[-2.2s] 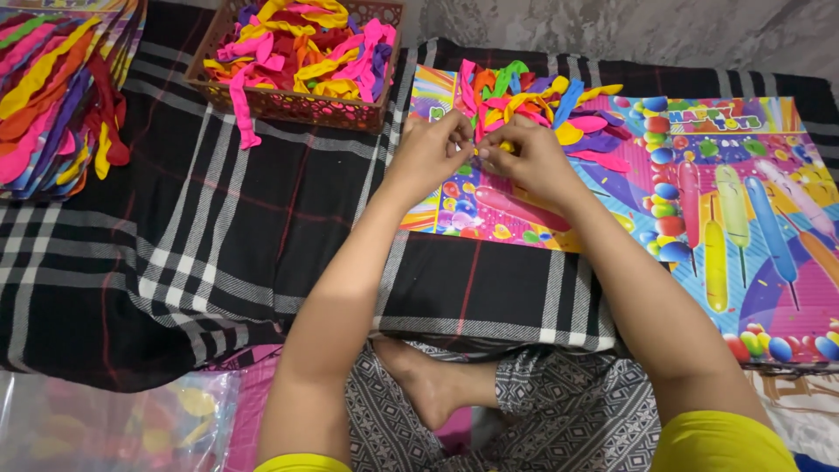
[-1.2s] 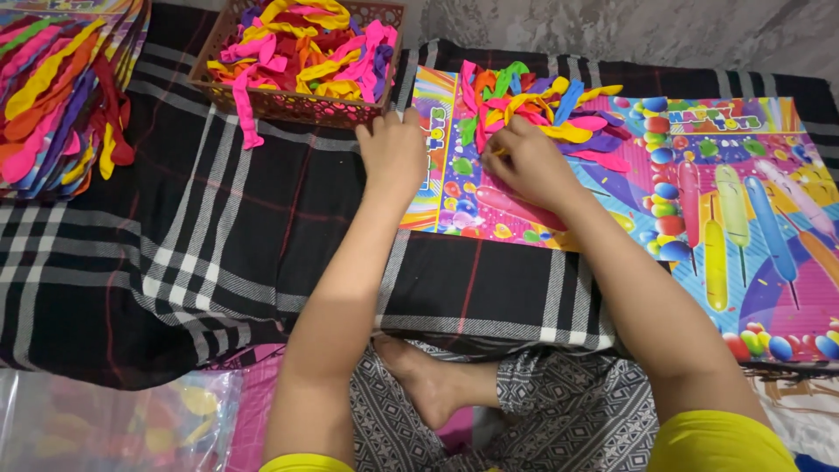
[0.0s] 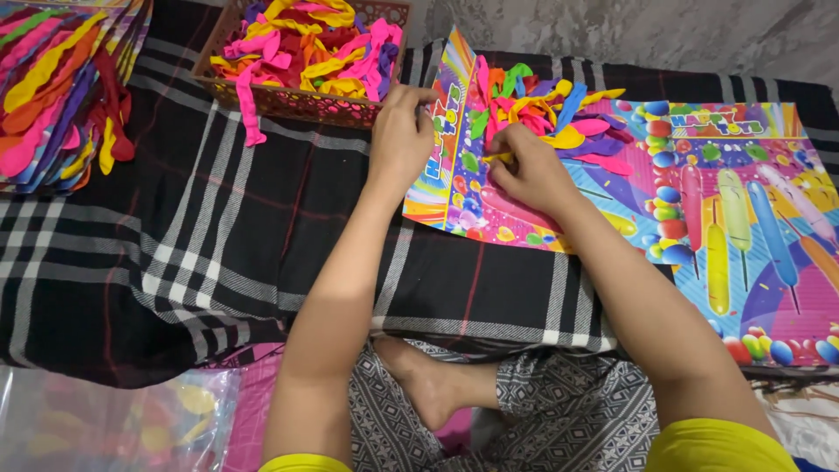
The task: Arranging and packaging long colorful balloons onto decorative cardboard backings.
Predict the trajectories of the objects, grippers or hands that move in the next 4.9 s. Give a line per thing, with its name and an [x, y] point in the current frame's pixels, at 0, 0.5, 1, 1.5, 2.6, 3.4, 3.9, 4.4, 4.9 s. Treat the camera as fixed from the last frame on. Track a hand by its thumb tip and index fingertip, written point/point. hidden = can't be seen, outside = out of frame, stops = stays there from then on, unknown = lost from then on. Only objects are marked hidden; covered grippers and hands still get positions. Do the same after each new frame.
long yellow balloon: [527, 123] [528, 125] [529, 123] [527, 119] [519, 128] [539, 152] stops
left hand: [422, 114]/[431, 100] [420, 117]/[430, 100] [419, 118]/[429, 102] [419, 121]/[428, 104] [449, 186]/[445, 144] [336, 144]/[339, 127] [271, 105]/[271, 73] [275, 82]/[274, 47] [264, 79]/[277, 61]
right hand: [496, 166]/[497, 150] [499, 167]/[490, 157] [496, 167]/[490, 156] [513, 156]/[508, 150] [491, 176]/[488, 166] [510, 119]/[499, 113] [402, 98]/[389, 94] [326, 81]/[299, 47] [336, 66]/[335, 54]

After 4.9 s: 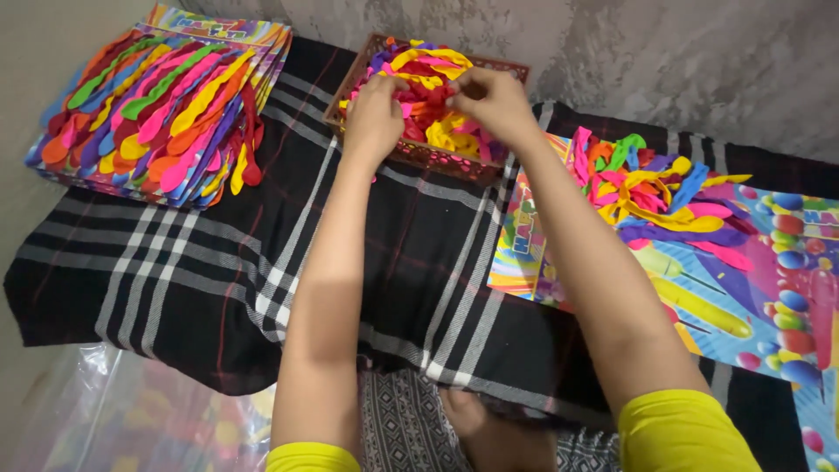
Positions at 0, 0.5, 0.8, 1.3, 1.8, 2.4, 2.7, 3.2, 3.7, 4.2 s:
long dark red balloon: [430, 102] [490, 105] [540, 112] [687, 172] [626, 199] [611, 203] [633, 197] [660, 204] stops
left hand: [389, 108]/[403, 94] [471, 115]/[472, 106] [492, 117]/[493, 114] [554, 157]/[552, 154] [569, 193]/[580, 189] [563, 191]/[566, 185] [556, 190]/[557, 184] [563, 199]/[565, 193] [570, 201]/[570, 196] [571, 198]/[572, 196]
right hand: [457, 104]/[458, 93] [518, 109]/[510, 100] [593, 115]/[581, 105] [773, 130]/[756, 124] [611, 206]/[603, 208] [624, 209]/[626, 214] [679, 199]/[688, 207] [613, 204]/[604, 192] [596, 204]/[595, 197] [588, 200]/[585, 198]

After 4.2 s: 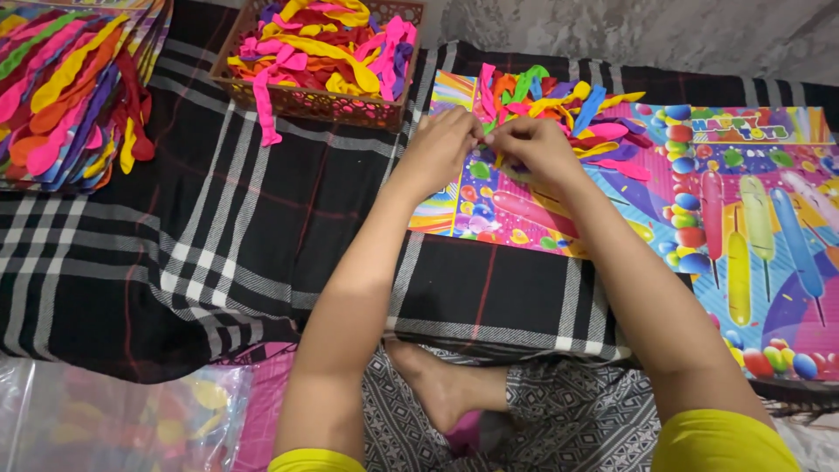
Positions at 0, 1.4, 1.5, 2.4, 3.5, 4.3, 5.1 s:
left hand: [474, 142]/[475, 139] [441, 123]/[451, 112] [437, 120]/[451, 105] [429, 94]/[449, 100] [445, 108]/[452, 103] [447, 111]/[452, 102] [433, 114]/[446, 99]
right hand: [491, 142]/[489, 141] [490, 153]/[496, 147] [488, 157]/[494, 150] [486, 164]/[481, 152] [496, 162]/[489, 158] [498, 156]/[489, 151] [520, 167]/[497, 161]

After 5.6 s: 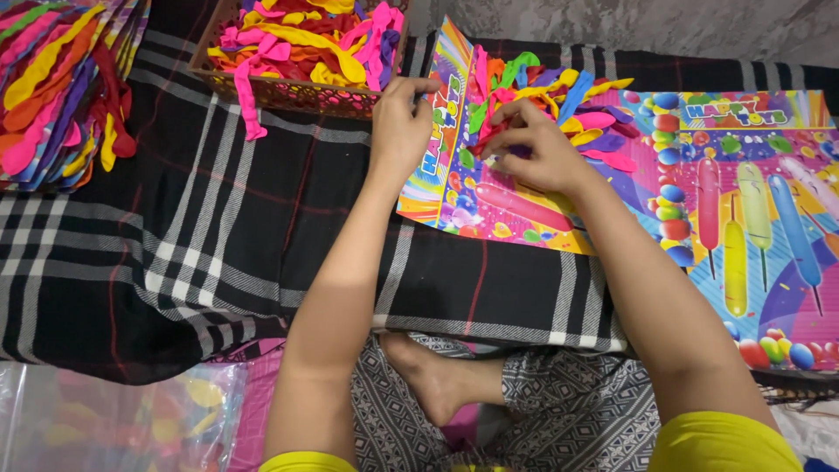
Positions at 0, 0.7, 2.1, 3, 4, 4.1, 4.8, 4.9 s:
long dark red balloon: [535, 123] [534, 123] [520, 120] [517, 122] [538, 137] stops
left hand: [421, 105]/[434, 89] [419, 105]/[432, 89] [441, 144]/[457, 116] [438, 158]/[445, 131] [384, 151]/[392, 138] [367, 139]/[378, 128] [334, 54]/[339, 47] [340, 48]/[336, 42]
right hand: [501, 165]/[485, 156] [506, 166]/[483, 155] [509, 123]/[508, 114] [505, 158]/[501, 137] [521, 141]/[505, 131] [502, 136]/[489, 126] [381, 40]/[376, 36] [378, 42]/[365, 27]

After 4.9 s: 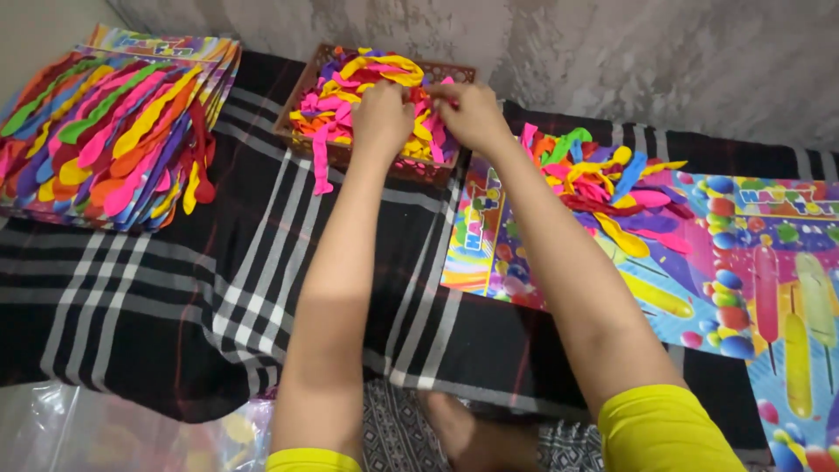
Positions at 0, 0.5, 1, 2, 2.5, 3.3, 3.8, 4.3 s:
long pink balloon: [430, 102] [428, 107] [441, 115] [600, 235] [592, 245] stops
left hand: [406, 108]/[403, 102] [410, 115]/[413, 105] [420, 121]/[424, 111] [520, 233]/[521, 228] [517, 241]/[515, 232] [516, 228]/[522, 218] [523, 229]/[523, 222] [519, 224]/[517, 216]
right hand: [443, 105]/[432, 91] [440, 112]/[423, 96] [457, 129]/[456, 111] [674, 251]/[678, 240] [539, 242]/[531, 206] [540, 225]/[537, 216] [542, 221]/[537, 219] [534, 225]/[535, 217]

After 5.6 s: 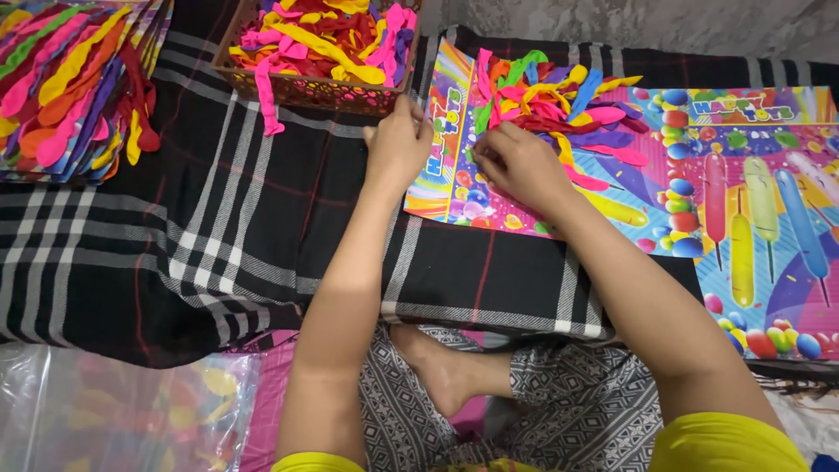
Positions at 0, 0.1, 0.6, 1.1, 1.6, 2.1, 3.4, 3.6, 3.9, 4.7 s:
left hand: [426, 125]/[420, 116] [427, 123]/[426, 98] [429, 116]/[427, 90] [425, 114]/[421, 87] stops
right hand: [481, 161]/[483, 151] [481, 164]/[481, 153] [476, 170]/[471, 161] [479, 172]/[478, 162] [484, 172]/[482, 160] [482, 163]/[487, 155] [474, 173]/[473, 157] [473, 174]/[474, 163] [471, 177]/[472, 166] [479, 178]/[471, 157]

